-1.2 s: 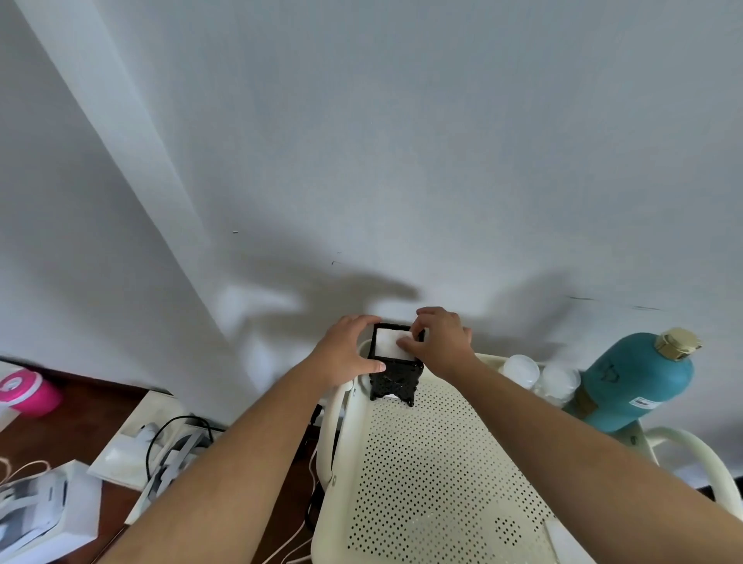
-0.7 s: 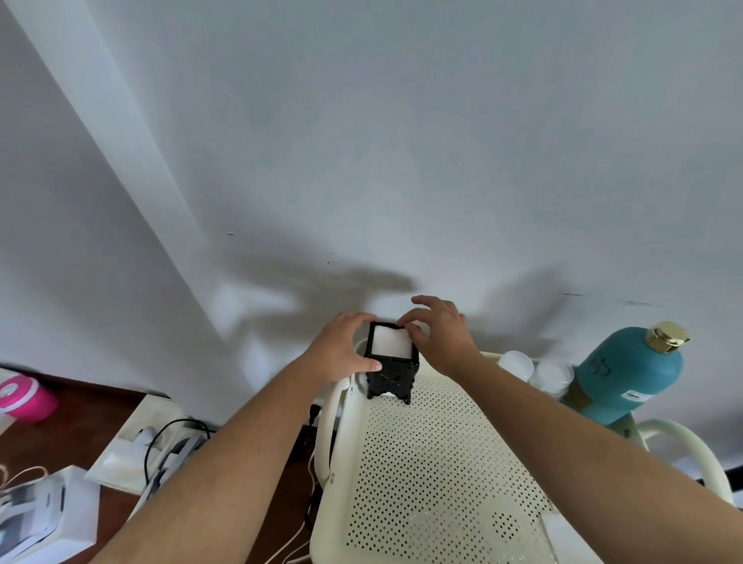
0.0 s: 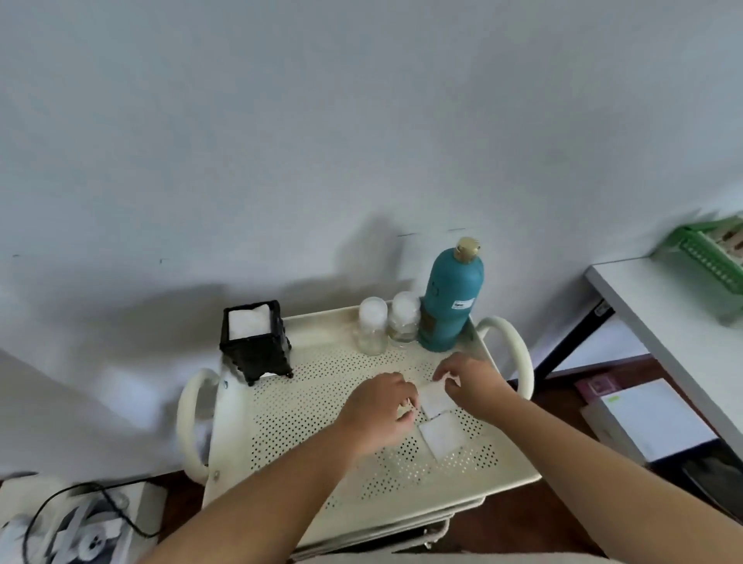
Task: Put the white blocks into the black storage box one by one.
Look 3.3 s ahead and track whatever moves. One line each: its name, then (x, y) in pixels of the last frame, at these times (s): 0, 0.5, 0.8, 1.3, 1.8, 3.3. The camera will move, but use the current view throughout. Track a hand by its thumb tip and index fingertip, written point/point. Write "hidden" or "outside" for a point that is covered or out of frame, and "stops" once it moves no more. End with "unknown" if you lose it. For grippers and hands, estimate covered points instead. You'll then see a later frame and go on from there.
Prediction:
white square pad: (435, 398) (430, 398) (427, 381) (324, 324) (239, 317) hidden
white square pad: (442, 435) (444, 443) (418, 431) (293, 334) (157, 325) (251, 320)
left hand: (413, 410)/(418, 402) (429, 450)/(428, 434) (405, 434)/(406, 430) (282, 334)/(280, 347) (139, 338)/(134, 338) (228, 317)/(226, 301)
right hand: (449, 380)/(433, 379) (440, 395)/(437, 386) (438, 385)/(436, 375) (336, 318)/(344, 324) (251, 302)/(254, 306) (262, 317)/(268, 301)

